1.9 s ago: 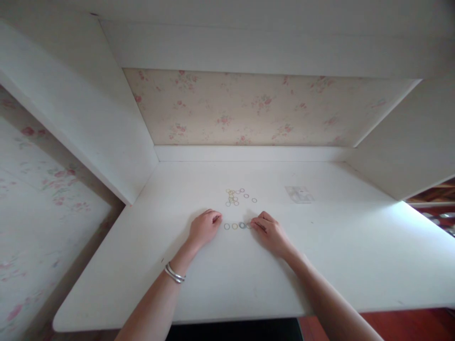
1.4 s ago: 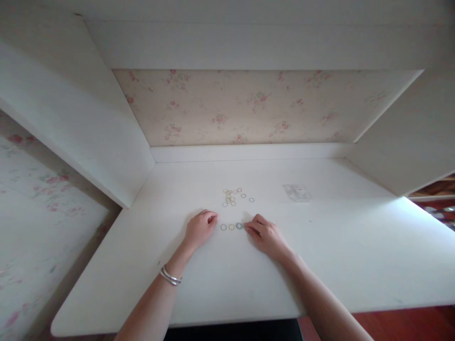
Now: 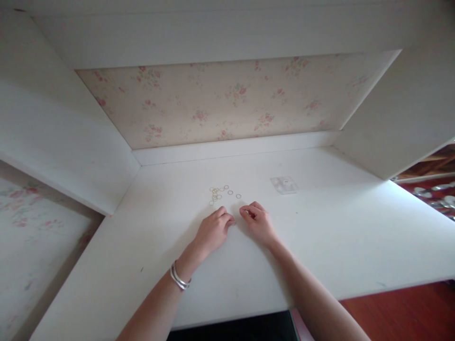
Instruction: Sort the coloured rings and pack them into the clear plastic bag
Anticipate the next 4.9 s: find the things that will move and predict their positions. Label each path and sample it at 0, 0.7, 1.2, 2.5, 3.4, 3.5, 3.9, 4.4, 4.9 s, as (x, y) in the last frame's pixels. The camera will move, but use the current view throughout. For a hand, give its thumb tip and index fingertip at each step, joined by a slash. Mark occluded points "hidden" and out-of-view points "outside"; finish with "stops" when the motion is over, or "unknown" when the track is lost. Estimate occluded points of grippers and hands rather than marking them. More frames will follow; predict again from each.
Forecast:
pink ring: (219, 197) (219, 197) (219, 197) (229, 224) (226, 224) hidden hidden hidden hidden
pink ring: (222, 189) (222, 189) (222, 189) (222, 189) (222, 190) (221, 191) (228, 200) (230, 224) (228, 223)
left hand: (231, 219)/(233, 222) (234, 225)/(235, 227) (213, 218)/(215, 219) (205, 219)/(208, 219) stops
right hand: (243, 211)/(238, 213) (242, 211)/(239, 213) (242, 212)/(238, 214) (235, 224)/(231, 227) (223, 195)/(221, 191) (222, 194)/(221, 194) (228, 201)/(228, 204) (233, 224)/(231, 225) (239, 219)/(235, 219)

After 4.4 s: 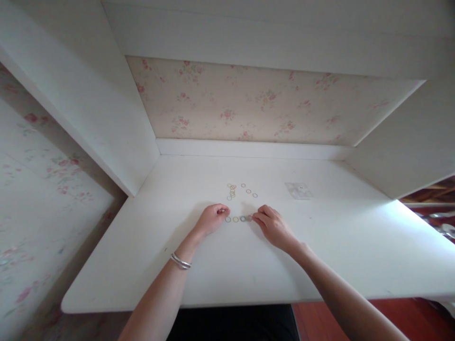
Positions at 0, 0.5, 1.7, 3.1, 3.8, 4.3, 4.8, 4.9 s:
pink ring: (233, 187) (233, 187) (241, 187) (255, 216) (252, 217) stops
left hand: (230, 211)/(231, 212) (230, 210)/(231, 212) (239, 186)/(239, 188) (228, 204)/(228, 204) (224, 208)/(226, 209) stops
right hand: (256, 218)/(252, 219) (262, 214)/(256, 214) (274, 206)/(269, 207) (265, 215)/(258, 210) (256, 220)/(250, 219) (257, 221)/(251, 219) (263, 217)/(257, 216) (263, 217)/(257, 217)

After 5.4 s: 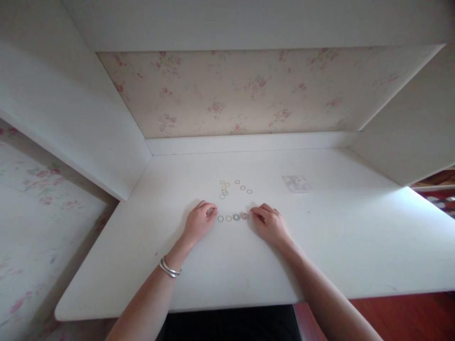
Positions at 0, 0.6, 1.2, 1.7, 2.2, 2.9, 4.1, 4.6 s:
blue ring: (250, 191) (251, 193) (235, 218) (236, 217) (236, 217) hidden hidden hidden
green ring: (222, 197) (222, 197) (222, 197) (222, 197) (222, 196) (221, 218) (219, 219) hidden
left hand: (216, 209)/(217, 210) (212, 207)/(213, 207) (213, 207)/(215, 207) (213, 207)/(215, 207) (221, 203)/(221, 199) (225, 208)/(226, 210) (212, 208)/(212, 210) (211, 209)/(213, 210)
right hand: (256, 213)/(250, 212) (253, 195)/(251, 197) (237, 220)/(235, 220) (243, 215)/(240, 215) (258, 202)/(255, 203) (259, 203)/(255, 203) (226, 192)/(226, 195) (224, 191)/(224, 196)

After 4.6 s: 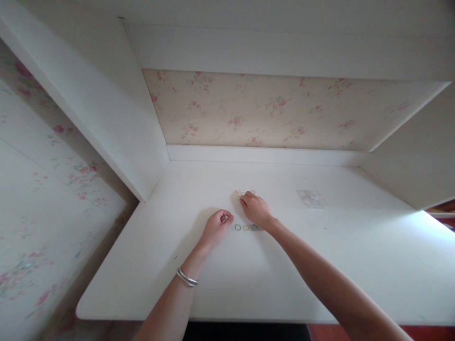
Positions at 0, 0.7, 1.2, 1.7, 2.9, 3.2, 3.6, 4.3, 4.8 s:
green ring: (240, 201) (239, 226) (237, 227) hidden hidden hidden hidden hidden hidden
yellow ring: (243, 202) (243, 202) (243, 202) (245, 206) (246, 228) (246, 228) hidden hidden hidden
yellow ring: hidden (239, 197) (239, 197) (239, 197) (239, 197) (239, 197) (240, 198) (249, 228) (249, 228)
left hand: (232, 216)/(232, 217) (231, 215)/(231, 216) (231, 215)/(231, 216) (232, 215)/(231, 217) (233, 216)/(232, 217) (236, 213)/(235, 214) (242, 200)/(241, 200) (250, 225)/(250, 227) (251, 231)/(250, 231)
right hand: (243, 200)/(242, 205) (242, 226)/(239, 228) (249, 208)/(247, 208) (247, 205)/(247, 210) (264, 219)/(260, 222) (279, 213)/(274, 215) (280, 215)/(274, 217) stops

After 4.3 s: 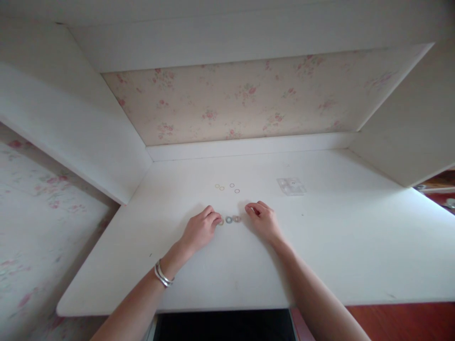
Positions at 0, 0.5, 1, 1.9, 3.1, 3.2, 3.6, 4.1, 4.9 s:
yellow ring: (222, 189) (222, 189) (222, 189) (226, 192) (217, 222) (217, 221) (217, 221) hidden hidden
yellow ring: (218, 186) (218, 186) (218, 186) (218, 186) (218, 186) (218, 186) (218, 186) (218, 187) (220, 219)
left hand: (219, 219)/(221, 221) (221, 225)/(222, 224) (221, 223)/(224, 224) (200, 211)/(203, 211) (199, 212)/(203, 212) (199, 212)/(203, 212) (199, 211)/(203, 211) (217, 190)/(218, 188) (218, 215)/(221, 217)
right hand: (249, 208)/(245, 210) (249, 208)/(245, 210) (249, 209)/(245, 210) (228, 195)/(226, 194) (218, 220)/(220, 224) (218, 220)/(220, 224) (234, 209)/(234, 211) (255, 202)/(252, 204) (253, 203)/(250, 203)

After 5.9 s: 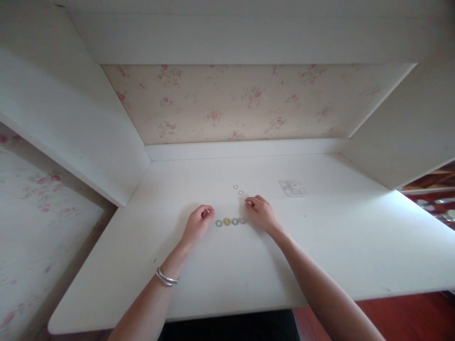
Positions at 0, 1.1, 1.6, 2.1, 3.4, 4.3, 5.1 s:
blue ring: (241, 193) (235, 222) (235, 222) (235, 222) hidden hidden hidden
blue ring: (235, 187) (235, 187) (235, 187) (235, 187) (236, 187) (236, 220) (236, 222)
left hand: (215, 210)/(214, 212) (208, 209)/(210, 209) (209, 209)/(210, 209) (209, 209)/(210, 209) (237, 195)/(238, 194) (236, 213)/(238, 215) (229, 217)/(231, 219)
right hand: (249, 203)/(245, 201) (241, 222)/(235, 220) (242, 220)/(238, 219) (241, 222)/(237, 221) (262, 207)/(257, 207) stops

